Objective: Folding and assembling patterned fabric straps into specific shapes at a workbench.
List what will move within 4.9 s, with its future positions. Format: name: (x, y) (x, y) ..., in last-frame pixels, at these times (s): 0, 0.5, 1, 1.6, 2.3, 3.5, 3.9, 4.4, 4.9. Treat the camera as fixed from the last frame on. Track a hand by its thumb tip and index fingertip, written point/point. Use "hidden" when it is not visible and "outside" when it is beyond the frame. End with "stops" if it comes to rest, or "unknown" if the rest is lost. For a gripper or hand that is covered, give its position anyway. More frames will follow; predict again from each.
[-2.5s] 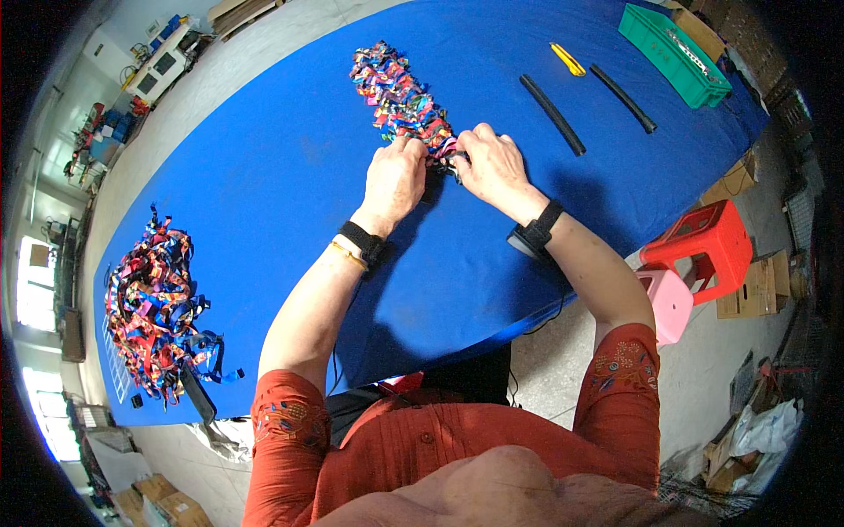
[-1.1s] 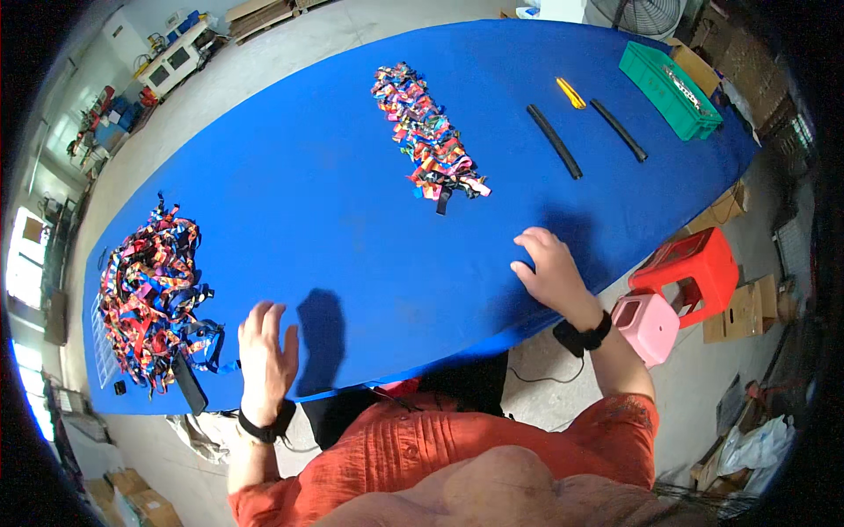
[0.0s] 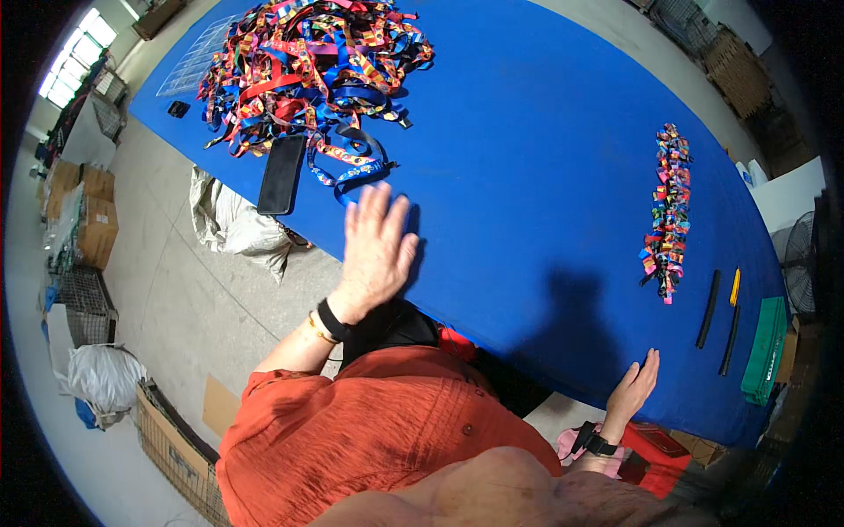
blue cartoon-patterned fabric strap: (353, 173) (382, 172) (493, 256) (505, 260) (507, 261) (517, 313) (525, 311) (536, 306) (534, 303)
left hand: (413, 239)/(405, 200) (416, 244)/(407, 208) (480, 345)/(508, 305) (499, 361)/(530, 324) (503, 350)/(515, 324) (495, 310)/(500, 304) (476, 290)/(470, 283) (445, 259)/(435, 254) (412, 235)/(404, 231)
right hand: (638, 364)/(652, 349) (630, 362)/(649, 349) (628, 363)/(646, 351) (607, 356)/(625, 338) (520, 323)/(526, 295) (518, 317)/(520, 308) (543, 318)/(541, 311) (576, 330)/(574, 321) (596, 340)/(598, 332)

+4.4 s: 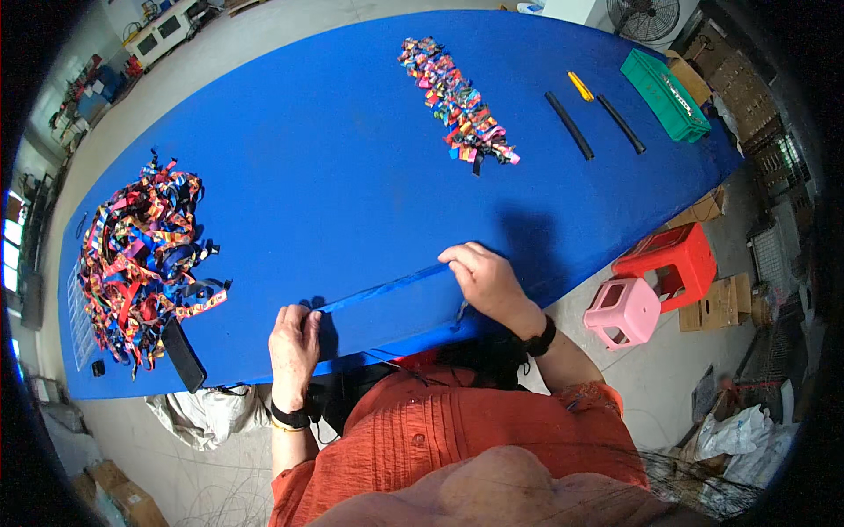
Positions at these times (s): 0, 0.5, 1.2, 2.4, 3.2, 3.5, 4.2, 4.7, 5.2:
blue cartoon-patterned fabric strap: (393, 283) (393, 283) (377, 282) (382, 305) (401, 301) (402, 300) (394, 303) (386, 304) (375, 307)
left hand: (314, 315)/(307, 317) (284, 320)/(278, 322) (261, 322)/(261, 317) (265, 359)/(263, 328) (336, 336)/(339, 312) (308, 336)/(304, 316) (373, 337)/(376, 304) (366, 332)/(361, 309) (280, 348)/(271, 331)
right hand: (455, 263)/(446, 259) (484, 251)/(480, 244) (505, 243)/(500, 232) (545, 261)/(528, 249) (433, 292)/(429, 285) (500, 260)/(500, 251) (523, 252)/(520, 241) stops

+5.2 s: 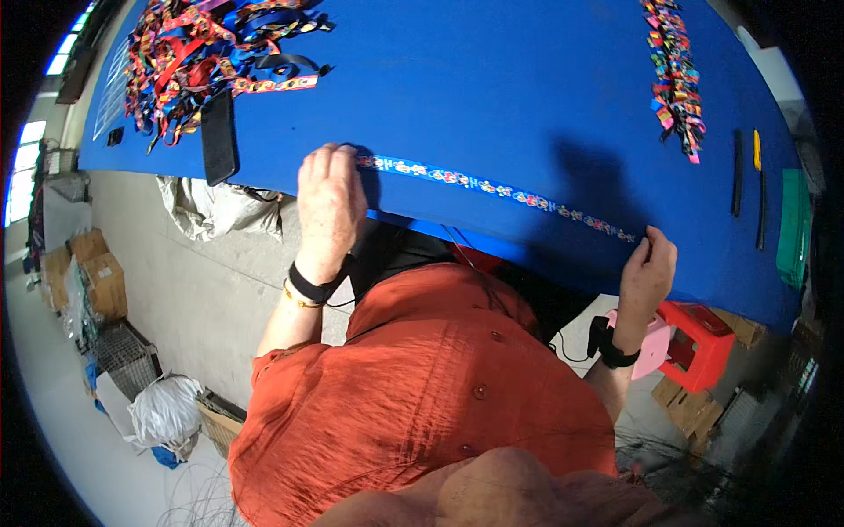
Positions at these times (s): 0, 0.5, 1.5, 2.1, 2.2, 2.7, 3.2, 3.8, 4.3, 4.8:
blue cartoon-patterned fabric strap: (491, 187) (515, 194) (531, 202) (507, 192) (508, 192) (516, 192) (513, 194) (518, 194) (517, 189) (506, 190)
left hand: (350, 171)/(351, 147) (475, 220)/(500, 191) (458, 211)/(486, 189) (347, 173)/(359, 149) (347, 172)/(358, 147) (480, 221)/(510, 193) (433, 200)/(457, 176) (349, 166)/(365, 144) (488, 222)/(508, 189) (431, 195)/(454, 170)
right hand: (648, 241)/(652, 229) (609, 227)/(614, 217) (630, 243)/(633, 237) (643, 246)/(644, 240) (643, 247)/(645, 241) (533, 219)/(534, 206) (587, 225)/(589, 218) (644, 245)/(645, 240) (529, 212)/(533, 206) (569, 222)/(572, 211)

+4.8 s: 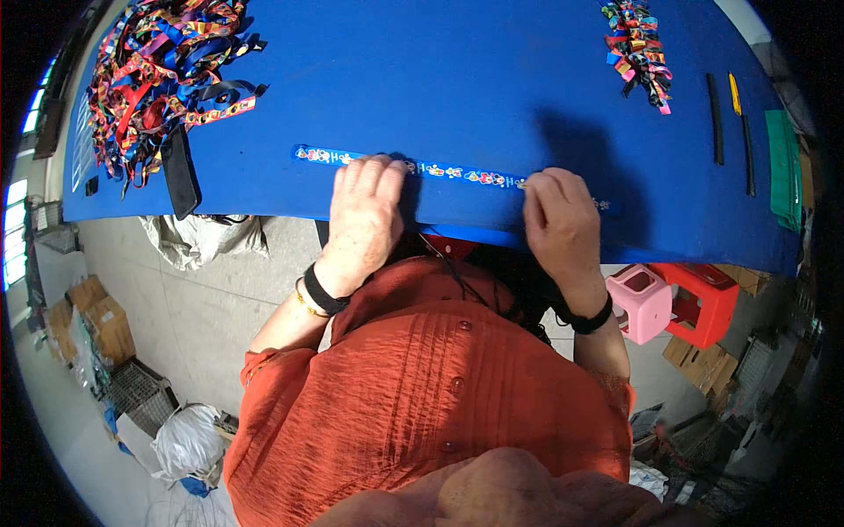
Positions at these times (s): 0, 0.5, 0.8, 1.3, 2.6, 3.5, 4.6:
blue cartoon-patterned fabric strap: (460, 174) (465, 172) (475, 175) (469, 175) (470, 174) (455, 183) (494, 184)
left hand: (385, 192)/(403, 162) (314, 177)/(323, 151) (321, 177)/(332, 146) (431, 195)/(452, 164) (313, 154)/(309, 146) (292, 169)/(285, 163) (393, 197)/(403, 177)
right hand: (534, 195)/(535, 184) (616, 210)/(617, 204) (618, 207)/(621, 199) (484, 191)/(486, 181) (621, 208)/(623, 200) (621, 210)/(623, 199) (537, 208)/(536, 198)

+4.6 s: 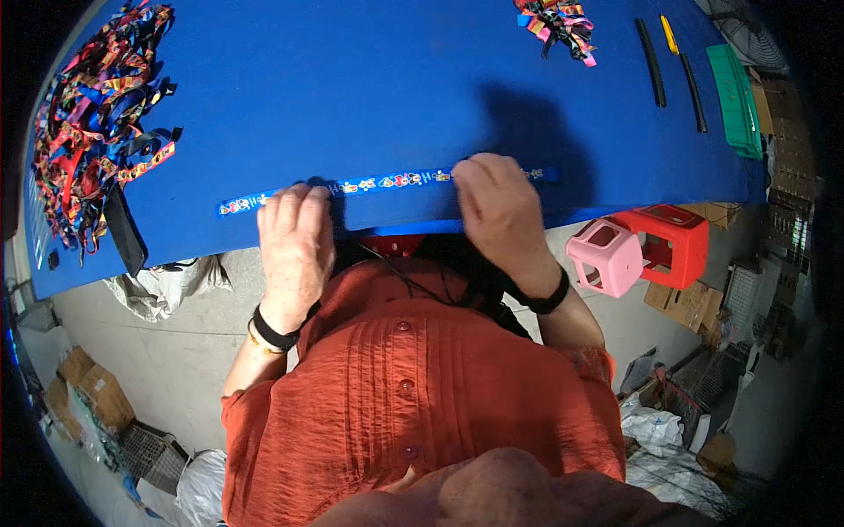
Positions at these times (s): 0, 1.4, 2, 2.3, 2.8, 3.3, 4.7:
blue cartoon-patterned fabric strap: (394, 180) (351, 194) (335, 192) (325, 192) (355, 186) (347, 186) (372, 153)
left hand: (318, 211)/(323, 189) (272, 211)/(265, 194) (276, 212)/(269, 195) (277, 215)/(272, 199) (297, 221)/(291, 204) (310, 208)/(303, 179) (334, 134)/(332, 124)
right hand: (465, 189)/(462, 179) (636, 463)/(625, 495) (606, 473)/(603, 499) (450, 348)/(441, 343) (340, 181)/(340, 173) (341, 177)/(344, 174) (339, 123)/(338, 111)

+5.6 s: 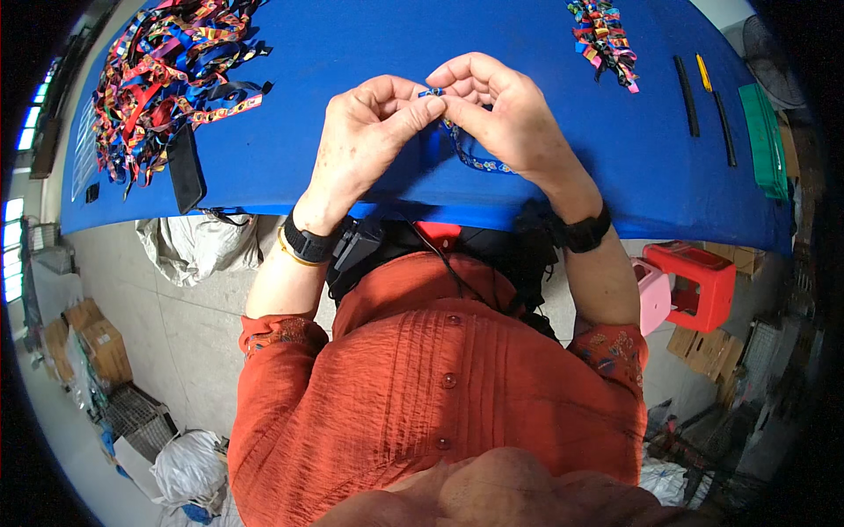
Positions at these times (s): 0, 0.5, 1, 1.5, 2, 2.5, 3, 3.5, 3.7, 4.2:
blue cartoon-patterned fabric strap: (450, 125) (440, 136) (449, 118) (461, 133) (454, 130) (457, 127) (460, 111) (463, 93) (462, 89) (457, 96)
left hand: (435, 102)/(430, 102) (409, 92)/(406, 92) (392, 88)/(394, 91) (423, 114)/(419, 114) (435, 125)/(429, 125) (430, 85)/(431, 87) (425, 62)/(432, 76) (404, 54)/(417, 72) (399, 56)/(413, 75) (420, 73)/(417, 83)
right hand: (441, 102)/(435, 87) (459, 177)/(469, 141) (488, 113)/(487, 98) (494, 102)/(488, 78) (495, 112)/(485, 78) (492, 89)/(491, 69) (509, 75)/(514, 52) (513, 77)/(522, 52) (512, 79)/(527, 53) (504, 78)/(519, 55)

